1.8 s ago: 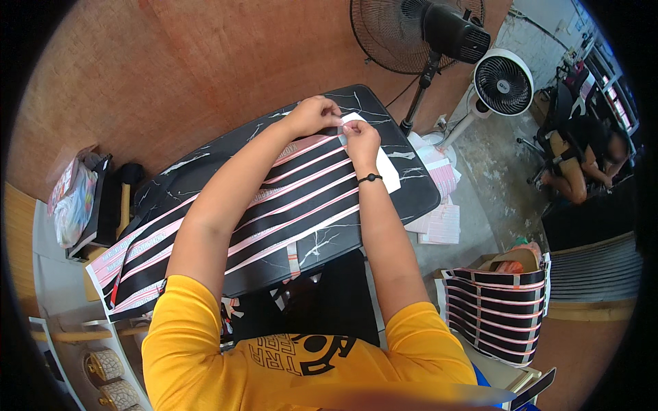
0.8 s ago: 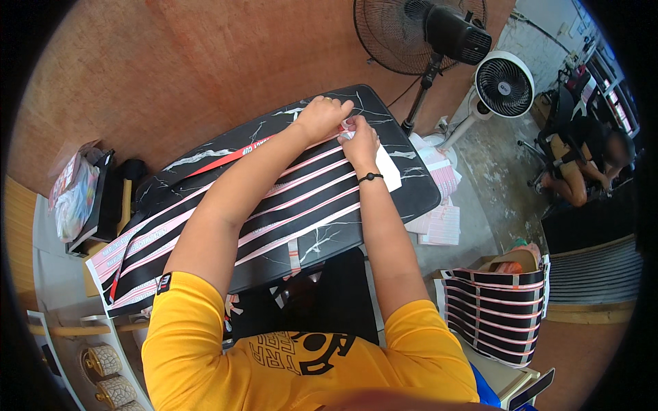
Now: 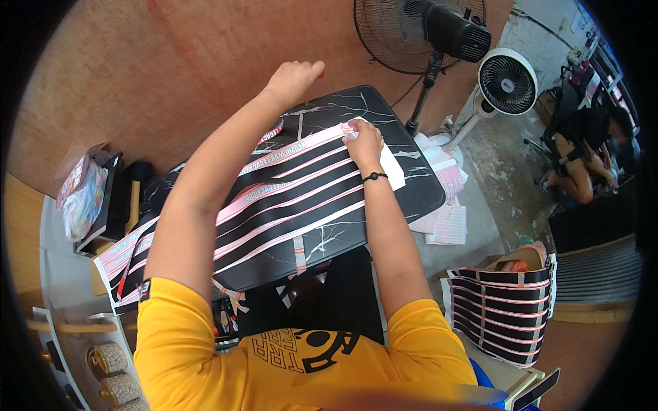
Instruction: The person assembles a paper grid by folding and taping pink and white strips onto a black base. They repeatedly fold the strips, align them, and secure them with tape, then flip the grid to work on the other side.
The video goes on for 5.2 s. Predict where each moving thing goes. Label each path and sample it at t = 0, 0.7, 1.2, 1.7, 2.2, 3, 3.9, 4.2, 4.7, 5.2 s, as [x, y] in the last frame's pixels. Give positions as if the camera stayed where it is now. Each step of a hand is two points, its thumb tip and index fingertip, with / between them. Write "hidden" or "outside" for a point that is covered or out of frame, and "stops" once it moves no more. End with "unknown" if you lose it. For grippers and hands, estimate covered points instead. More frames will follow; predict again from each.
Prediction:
pink printed transfer paper sheet: [252, 206] [276, 209] [242, 206] [239, 217] stops
strip of tape with red marks: [350, 137] [352, 140] [347, 131] [357, 145] [365, 149] [372, 158] [378, 160] [389, 156] [382, 158] [383, 158]
left hand: [308, 89]/[316, 81] [345, 130]/[342, 126] [344, 133]/[341, 114] [359, 160]/[344, 138] [357, 158]/[345, 138] [353, 151]/[349, 135] [358, 173]/[354, 151] [357, 169]/[353, 148] [350, 168]/[354, 150] [363, 172]/[362, 157]
right hand: [346, 140]/[351, 124] [359, 129]/[357, 122] [346, 130]/[348, 127] [350, 130]/[353, 129] [363, 130]/[363, 129] [378, 136]/[376, 141] [391, 141]/[388, 144] [410, 137]/[405, 139] [391, 143]/[399, 140] [399, 144]/[409, 144]

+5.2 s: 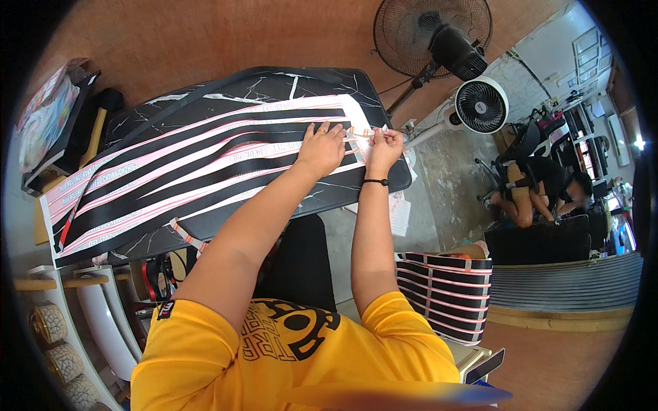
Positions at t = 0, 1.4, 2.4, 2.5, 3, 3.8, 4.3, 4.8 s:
strip of tape with red marks: [360, 137] [383, 165] [453, 198] [440, 183] [333, 197] [189, 386] hidden hidden
left hand: [341, 144]/[342, 131] [341, 145]/[344, 130] [343, 132]/[346, 120] [341, 123]/[345, 118] [319, 208]/[326, 197] [190, 393]/[189, 393] [231, 406]/[231, 407] [228, 404]/[229, 405]
right hand: [378, 128]/[386, 130] [411, 177]/[413, 182] [493, 222]/[498, 219] [477, 214]/[483, 208] [360, 200]/[357, 187] [207, 254]/[198, 239] [222, 219]/[215, 208] [236, 215]/[230, 205]

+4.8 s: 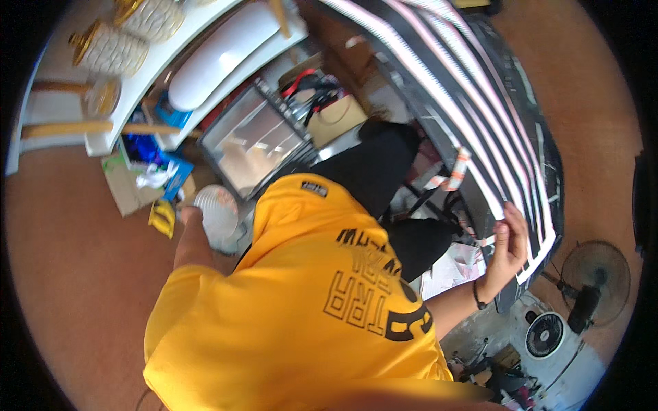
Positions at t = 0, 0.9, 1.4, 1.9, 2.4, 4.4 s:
pink printed transfer paper sheet: [473, 108] [473, 108] [473, 108] [473, 108] [473, 108] [483, 149]
bunch of black and red lanyard straps: [473, 113] [473, 113] [435, 71] [441, 65] [423, 55] [421, 404]
left hand: [195, 207]/[193, 208] [365, 40]/[351, 41] [358, 42]/[355, 48] [364, 45]/[349, 37] [371, 27]/[375, 35] [464, 90]/[468, 68]
right hand: [501, 223]/[505, 213] [474, 59]/[481, 47] [463, 30]/[467, 27] [447, 43]/[455, 34] [408, 37]/[426, 28] unknown

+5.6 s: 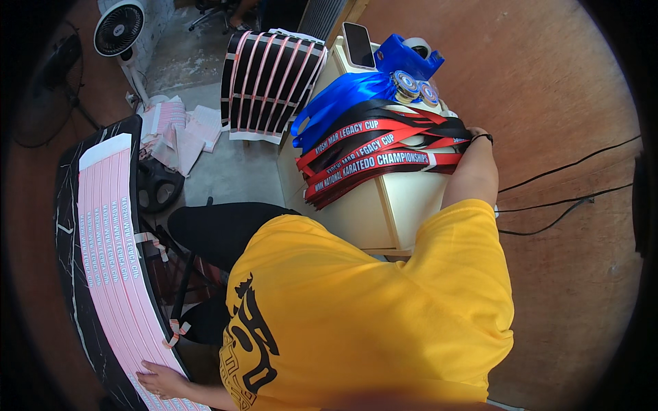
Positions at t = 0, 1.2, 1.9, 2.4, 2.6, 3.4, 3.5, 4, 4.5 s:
pink printed transfer paper sheet: [115, 272] [130, 300] [143, 316] [129, 299] [121, 238] [117, 236] [119, 240] [116, 292] [107, 262]
bunch of black and red lanyard straps: [380, 132] [341, 94] stops
right hand: [466, 130]/[472, 136] [220, 26]/[221, 21] [133, 170]/[146, 158] [136, 171]/[147, 162] [138, 173]/[148, 165] [129, 156]/[130, 138] [122, 151]/[119, 140] [162, 318]/[134, 311] [141, 254]/[114, 254]

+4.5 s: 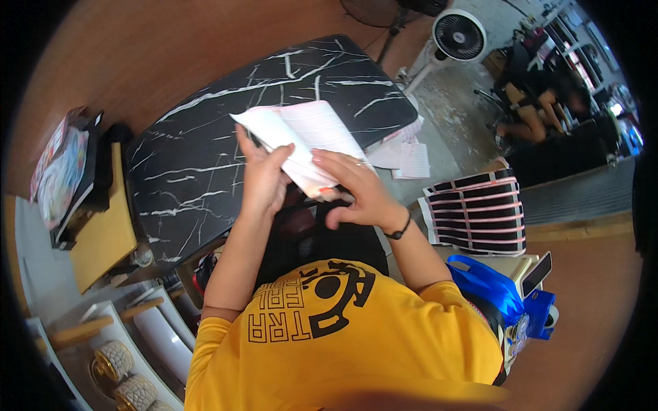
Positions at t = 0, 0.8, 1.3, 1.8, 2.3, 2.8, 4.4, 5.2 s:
pink printed transfer paper sheet: [300, 142] [391, 192] [409, 134] [409, 134] [409, 134] hidden hidden hidden
paper sheet with taped black straps: [475, 214] [475, 214] [475, 214] [485, 210] [486, 213] [450, 197] [230, 176] [198, 207]
left hand: [294, 147]/[246, 124] [296, 162]/[277, 134] [294, 161]/[279, 135] unknown
right hand: [335, 191]/[322, 159] [402, 193]/[402, 192] [404, 176]/[405, 174] [428, 207]/[433, 204] [431, 204]/[435, 202] [461, 184]/[457, 171] [228, 130]/[226, 123] [150, 245]/[144, 238]

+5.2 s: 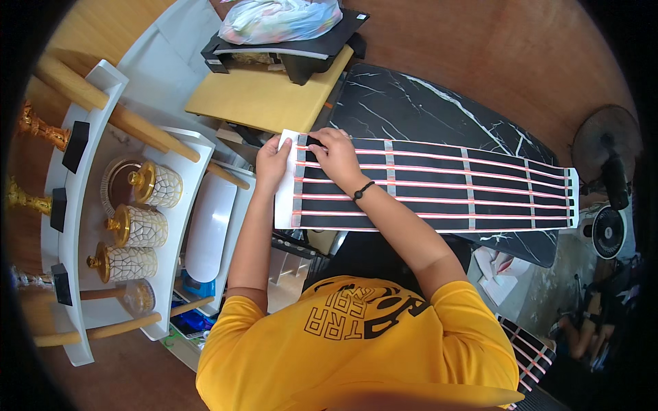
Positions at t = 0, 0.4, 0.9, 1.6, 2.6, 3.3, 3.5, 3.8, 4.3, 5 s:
paper sheet with taped black straps: [427, 185] [428, 183] [447, 196] [458, 193] [453, 190] [456, 171] [460, 174] [460, 176] [449, 181] [447, 179]
left hand: [289, 138]/[294, 135] [283, 119]/[298, 120] [332, 142]/[341, 136] [338, 148]/[332, 149] [312, 128]/[298, 93] [288, 105]/[299, 76] [292, 102]/[299, 79] [303, 151]/[307, 139] [297, 159]/[309, 156] [304, 164]/[316, 161]
right hand: [312, 148]/[312, 136] [303, 150]/[313, 143] [328, 160]/[326, 154] [334, 159]/[338, 153] [342, 142]/[346, 138] [406, 185]/[407, 183] [409, 169]/[408, 165] [397, 137]/[394, 134] [355, 160]/[328, 142] [331, 167]/[329, 163]

